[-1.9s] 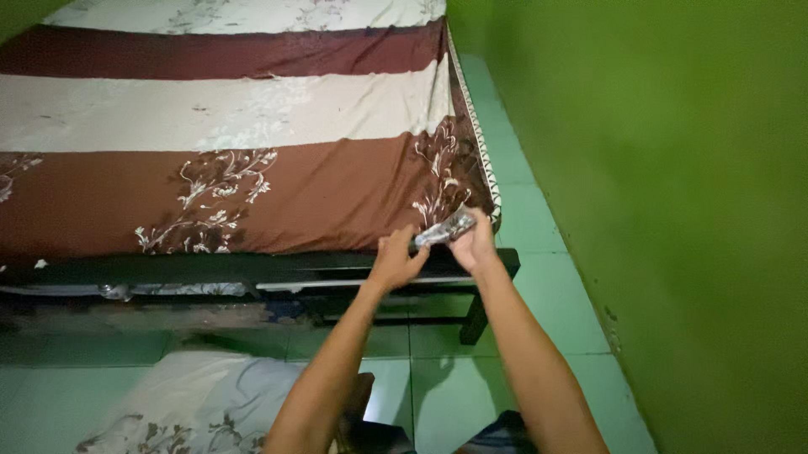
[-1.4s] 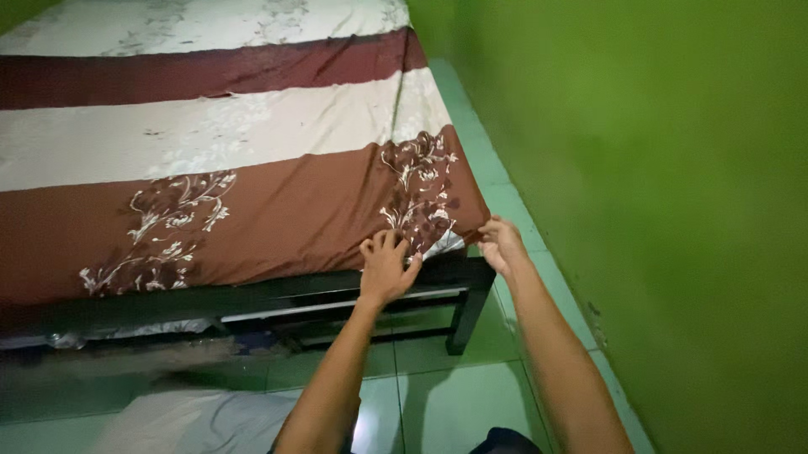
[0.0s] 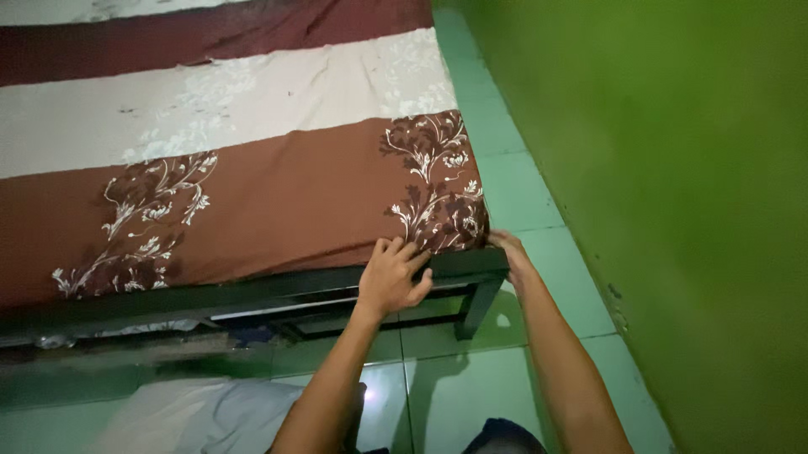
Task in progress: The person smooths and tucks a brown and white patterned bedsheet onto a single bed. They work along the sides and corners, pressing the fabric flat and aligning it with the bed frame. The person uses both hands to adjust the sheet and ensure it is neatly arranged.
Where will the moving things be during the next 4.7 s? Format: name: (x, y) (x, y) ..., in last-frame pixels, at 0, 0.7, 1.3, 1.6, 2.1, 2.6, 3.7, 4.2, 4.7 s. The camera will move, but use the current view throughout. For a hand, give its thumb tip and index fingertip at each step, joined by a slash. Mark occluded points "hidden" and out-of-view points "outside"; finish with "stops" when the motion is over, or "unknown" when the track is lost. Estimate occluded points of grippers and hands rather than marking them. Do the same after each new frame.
brown and white patterned bedsheet: (234, 139) (236, 141) (249, 191) (249, 210) (220, 221) (236, 212) (266, 210) (261, 205) (258, 199)
left hand: (431, 274)/(428, 252) (441, 279)/(425, 246) (411, 341)/(415, 311) (390, 310)/(383, 282) (392, 309)/(382, 296) (357, 291)/(355, 287) (376, 295)/(373, 284) (374, 298)/(387, 283) (389, 304)/(387, 299)
right hand: (490, 234)/(484, 230) (488, 224)/(482, 221) (425, 259)/(441, 253) (414, 296)/(432, 250) (427, 292)/(437, 255) (440, 301)/(449, 292) (433, 298)/(447, 290) (431, 278)/(443, 272) (434, 280)/(447, 262)

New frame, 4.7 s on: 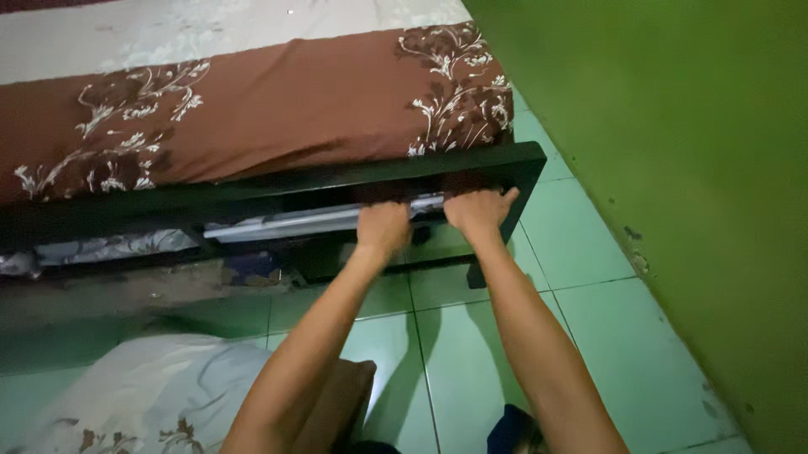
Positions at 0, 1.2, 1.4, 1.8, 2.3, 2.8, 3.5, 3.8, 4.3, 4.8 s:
brown and white patterned bedsheet: (252, 88) outside outside outside outside (310, 32) (284, 39) (271, 43) outside (182, 93)
left hand: (402, 223)/(400, 220) (507, 102)/(502, 85) (503, 128)/(504, 92) (487, 123)/(493, 81) (482, 132)/(486, 81) (510, 79)/(478, 92) (499, 71)/(483, 96) (471, 58)/(452, 37) (402, 84)/(378, 67) (369, 125)/(348, 101)
right hand: (455, 190)/(467, 174) (552, 139)/(540, 168) (515, 72)/(516, 75) (485, 71)/(497, 82) (490, 93)/(467, 116) (460, 129)/(449, 139) (464, 145)/(463, 154) (484, 138)/(489, 149) (439, 81)/(450, 60) (434, 112)/(445, 91)

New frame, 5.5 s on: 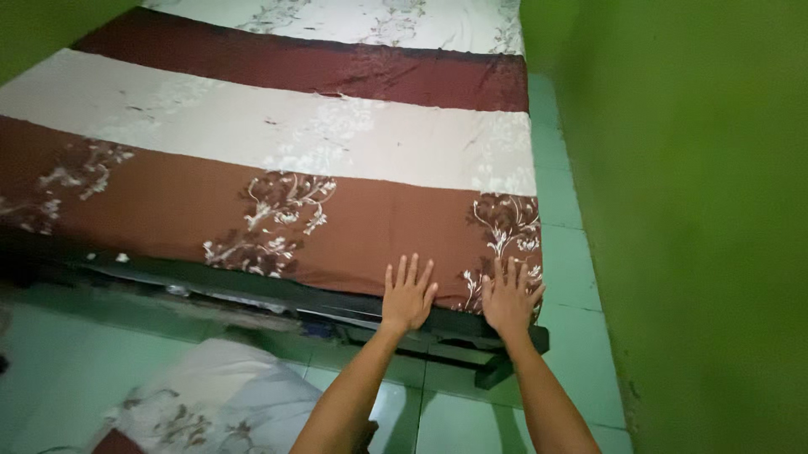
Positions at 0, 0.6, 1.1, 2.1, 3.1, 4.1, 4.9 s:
brown and white patterned bedsheet: (303, 136) (303, 136) (303, 136) (303, 136) (303, 136) (303, 136) (435, 15)
left hand: (435, 288)/(429, 261) (430, 298)/(413, 253) (626, 157)/(582, 94) outside outside outside outside
right hand: (486, 280)/(500, 259) (496, 260)/(489, 257) (678, 131)/(674, 113) outside outside outside (491, 31)/(486, 35)

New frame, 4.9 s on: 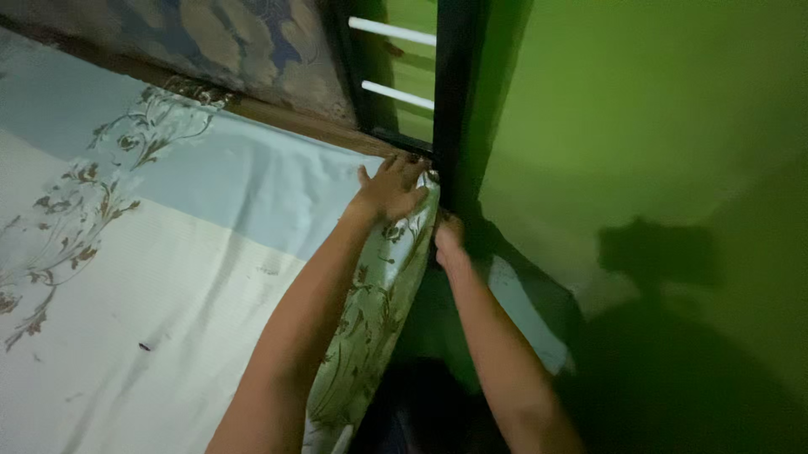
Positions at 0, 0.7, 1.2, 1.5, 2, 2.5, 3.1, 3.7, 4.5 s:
brown and white patterned bedsheet: (177, 265) (183, 267) (193, 255) (189, 254) (185, 246) (165, 243) (169, 240) (174, 275) (184, 260)
left hand: (426, 189)/(425, 160) (416, 179)/(420, 162) (427, 166)/(420, 153) (425, 170)/(419, 157) (420, 166)/(404, 143) (418, 173)/(398, 146) (422, 168)/(403, 141) (422, 168)/(402, 144) (444, 182)/(433, 157)
right hand: (435, 210)/(428, 209) (435, 206)/(430, 207) (443, 208)/(431, 206) (434, 198)/(428, 198) (468, 189)/(470, 188) (467, 158)/(466, 164) (458, 120)/(450, 121) (445, 132)/(437, 134) (443, 134)/(433, 136)

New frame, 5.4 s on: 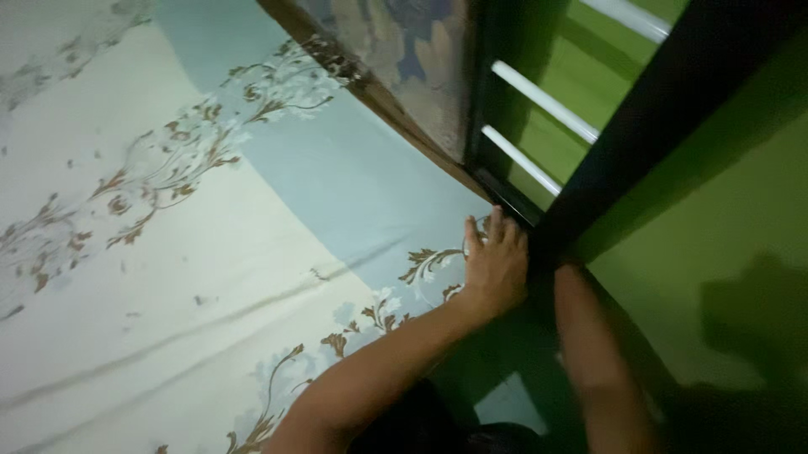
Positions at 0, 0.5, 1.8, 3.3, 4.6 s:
brown and white patterned bedsheet: (215, 240) (187, 243) (229, 185) (241, 197) (241, 197)
left hand: (520, 274)/(518, 228) (519, 279)/(507, 235) (505, 275)/(491, 216) outside outside
right hand: (557, 209)/(546, 204) (562, 257)/(555, 249) (504, 275)/(520, 263) unknown

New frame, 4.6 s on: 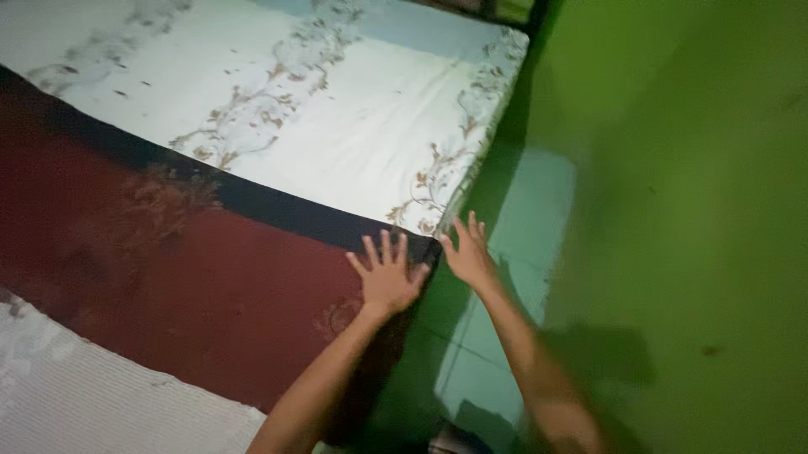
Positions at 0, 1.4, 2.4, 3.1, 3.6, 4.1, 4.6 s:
brown and white patterned bedsheet: (221, 214) (221, 214) (267, 231) (247, 244) (208, 278) (205, 291) (214, 301)
left hand: (425, 269)/(400, 236) (426, 265)/(410, 233) (427, 294)/(421, 248) (381, 289)/(367, 255) (387, 308)/(377, 275) (390, 354)/(388, 315) (387, 361)/(384, 321)
right hand: (441, 237)/(454, 214) (405, 218)/(409, 200) (457, 222)/(465, 214) (405, 244)/(416, 220) (396, 279)/(408, 256) (423, 309)/(420, 305) (428, 331)/(436, 330)

